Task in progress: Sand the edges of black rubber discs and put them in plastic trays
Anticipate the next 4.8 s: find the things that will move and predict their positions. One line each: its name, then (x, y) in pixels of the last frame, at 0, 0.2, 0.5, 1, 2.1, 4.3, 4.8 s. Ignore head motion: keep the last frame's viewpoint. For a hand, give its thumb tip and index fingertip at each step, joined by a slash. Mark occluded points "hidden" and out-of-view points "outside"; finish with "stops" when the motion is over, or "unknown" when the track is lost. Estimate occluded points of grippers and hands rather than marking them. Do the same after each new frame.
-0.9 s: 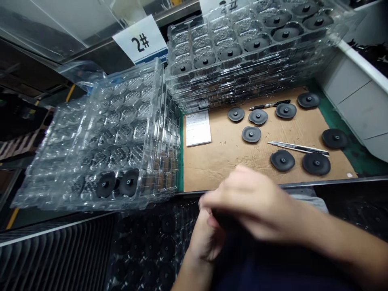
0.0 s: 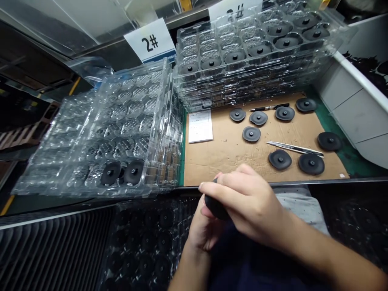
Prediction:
black rubber disc: (218, 196) (217, 194) (215, 195) (217, 200) (216, 215) hidden (212, 190)
cream wedge-shaped sanding sponge: hidden (228, 174) (239, 169) hidden hidden (199, 177) (232, 159)
right hand: (225, 191)/(210, 185) (234, 178)/(224, 172) (239, 173)/(232, 166) (218, 188)/(205, 187) (218, 196)/(205, 194) (213, 176)/(202, 173) (240, 175)/(232, 169)

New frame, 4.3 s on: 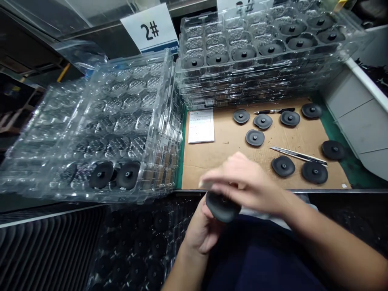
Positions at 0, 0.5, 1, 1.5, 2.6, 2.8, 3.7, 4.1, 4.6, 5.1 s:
black rubber disc: hidden (216, 200) (241, 208) (251, 230) (253, 214) (254, 217) (251, 226) (256, 238) (256, 235) (253, 226)
cream wedge-shaped sanding sponge: (202, 184) (232, 161) stops
right hand: (219, 187)/(206, 181) (244, 181)/(234, 174) (267, 202)/(260, 193) (272, 246)/(262, 233) (272, 231)/(273, 226) (274, 232)/(272, 220) (272, 243)/(269, 238) (281, 262)/(277, 251) (278, 257)/(275, 249) (283, 217)/(281, 213)

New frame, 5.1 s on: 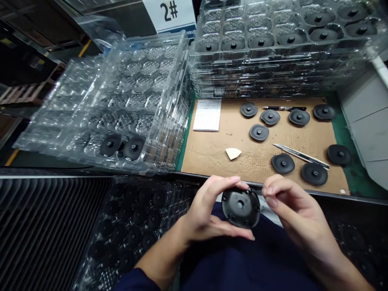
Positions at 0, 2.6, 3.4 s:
black rubber disc: (241, 207) hidden (56, 135)
left hand: (254, 249)/(245, 189) (240, 168)/(236, 150) (217, 200)/(204, 161)

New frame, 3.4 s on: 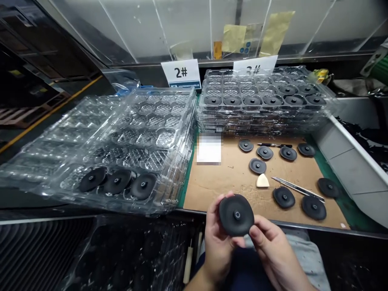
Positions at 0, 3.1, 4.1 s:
black rubber disc: (236, 215) outside (214, 218)
right hand: (248, 229)/(240, 222) outside (251, 188)/(256, 183)

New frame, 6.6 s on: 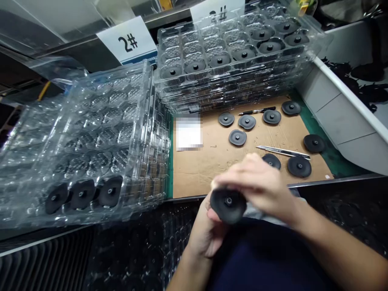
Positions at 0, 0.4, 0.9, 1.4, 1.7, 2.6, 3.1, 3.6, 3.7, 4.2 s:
black rubber disc: (229, 202) (207, 195) (197, 205) (213, 221) (219, 221) (213, 200) (211, 192) (206, 190) (210, 201) (209, 200)
cream wedge-shaped sanding sponge: (215, 185) (235, 169) (185, 216) (234, 182) (248, 205) (208, 218) (236, 177) (188, 197) (205, 209) (218, 174)
left hand: (218, 213)/(228, 183) (195, 208)/(207, 179) (196, 220)/(203, 184) (196, 235)/(220, 194) (197, 234)/(221, 194) unknown
right hand: (234, 187)/(217, 187) (234, 178)/(227, 170) (207, 220)/(189, 213) (236, 183)/(226, 177) (250, 199)/(242, 193) (228, 213)/(208, 209) (236, 176)/(229, 173) (208, 208)/(193, 202) (216, 213)/(200, 208) (232, 180)/(220, 172)

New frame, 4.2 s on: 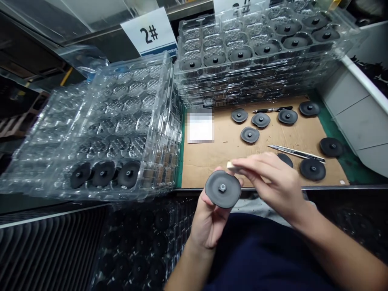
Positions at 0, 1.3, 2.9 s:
black rubber disc: (222, 188) (239, 201) hidden
left hand: (208, 195)/(218, 173) (248, 222)/(235, 179) (214, 146)/(217, 136)
right hand: (247, 171)/(236, 163) (251, 204)/(249, 194) unknown

